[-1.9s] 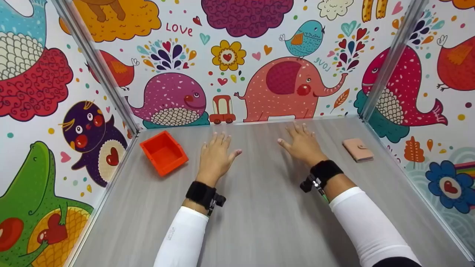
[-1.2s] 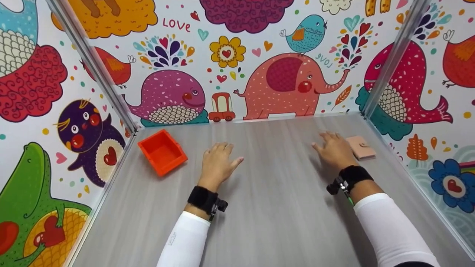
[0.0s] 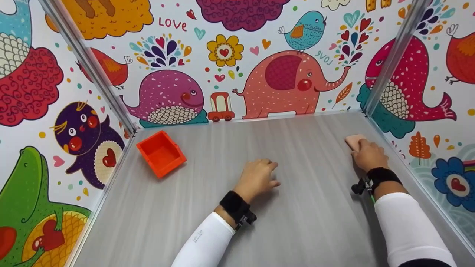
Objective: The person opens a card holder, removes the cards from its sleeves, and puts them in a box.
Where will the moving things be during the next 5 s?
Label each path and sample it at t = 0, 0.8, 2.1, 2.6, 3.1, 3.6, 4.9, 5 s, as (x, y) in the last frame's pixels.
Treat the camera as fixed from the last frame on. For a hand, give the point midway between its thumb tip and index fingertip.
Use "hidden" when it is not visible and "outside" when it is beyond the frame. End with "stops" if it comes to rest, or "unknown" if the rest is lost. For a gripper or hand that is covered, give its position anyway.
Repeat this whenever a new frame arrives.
pink card holder: (358, 145) (346, 146) (257, 150) (254, 159) (252, 171) (255, 172) stops
left hand: (278, 177) (291, 175) (250, 152) (248, 161) (247, 167) (251, 174) (252, 183) (252, 183)
right hand: (356, 150) (346, 149) (260, 157) (255, 169) (258, 174) stops

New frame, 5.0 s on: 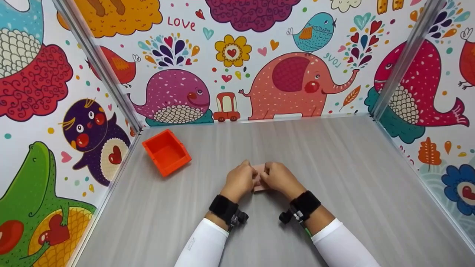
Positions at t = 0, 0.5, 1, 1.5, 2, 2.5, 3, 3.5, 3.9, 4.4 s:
pink card holder: (260, 177) (261, 177) (262, 177) (262, 176) (263, 177) (267, 178) (268, 180) stops
right hand: (265, 178) (269, 179) (274, 178) (273, 173) (276, 172) (282, 172) (280, 174) (272, 176) stops

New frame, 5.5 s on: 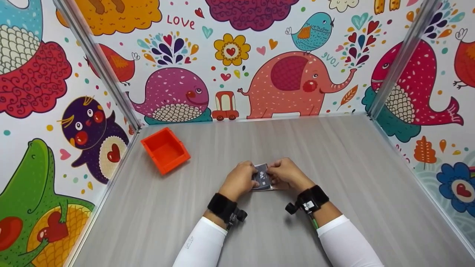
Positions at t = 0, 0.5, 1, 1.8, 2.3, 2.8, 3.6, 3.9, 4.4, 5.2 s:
black VIP card: (261, 177) (262, 176) (263, 175) (266, 173) (272, 167) (268, 158) (263, 158) (259, 157) (252, 154) (221, 147)
left hand: (258, 184) (258, 183) (258, 183) (258, 185) (256, 185) (254, 164) (259, 161) (256, 160) (250, 158) (218, 152)
right hand: (266, 175) (266, 175) (268, 173) (269, 173) (276, 167) (271, 159) (265, 160) (266, 164) (274, 177) (277, 185)

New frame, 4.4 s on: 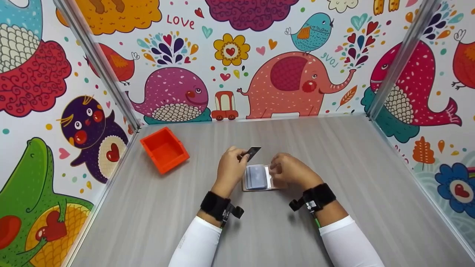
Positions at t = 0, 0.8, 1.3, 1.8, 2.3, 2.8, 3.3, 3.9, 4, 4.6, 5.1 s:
black VIP card: (251, 154) (220, 147) (181, 148) (179, 155) (176, 156) (172, 158) stops
left hand: (249, 157) (217, 152) (176, 156) (170, 159) (173, 163) (181, 162) (205, 153) (249, 171) (251, 174) (254, 180) (253, 182)

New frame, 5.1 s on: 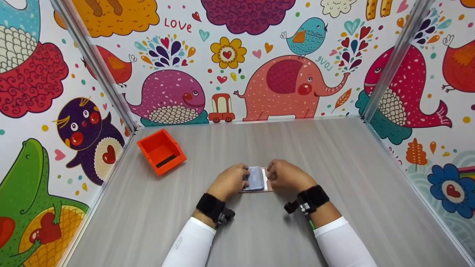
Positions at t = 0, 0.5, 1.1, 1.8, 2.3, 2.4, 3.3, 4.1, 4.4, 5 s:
right hand: (271, 185) (272, 185) (272, 186) (271, 185) (259, 180) (258, 182) (269, 176) (276, 177) (269, 178) (267, 177)

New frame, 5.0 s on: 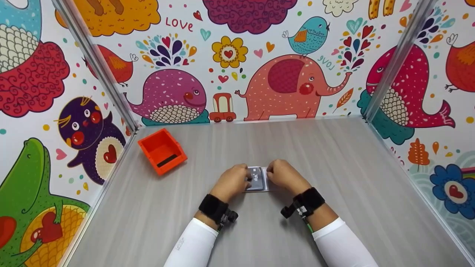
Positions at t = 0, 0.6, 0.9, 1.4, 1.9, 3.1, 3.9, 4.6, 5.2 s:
black VIP card: (255, 178) (257, 178) (257, 178) (258, 177) (257, 177) (259, 176) (269, 172) (260, 159) (259, 160)
left hand: (250, 187) (252, 187) (252, 187) (251, 187) (251, 187) (251, 187) (249, 189) (249, 163) (254, 162)
right hand: (268, 177) (265, 173) (264, 175) (263, 175) (261, 177) (262, 177) (272, 172) (265, 162) (261, 163)

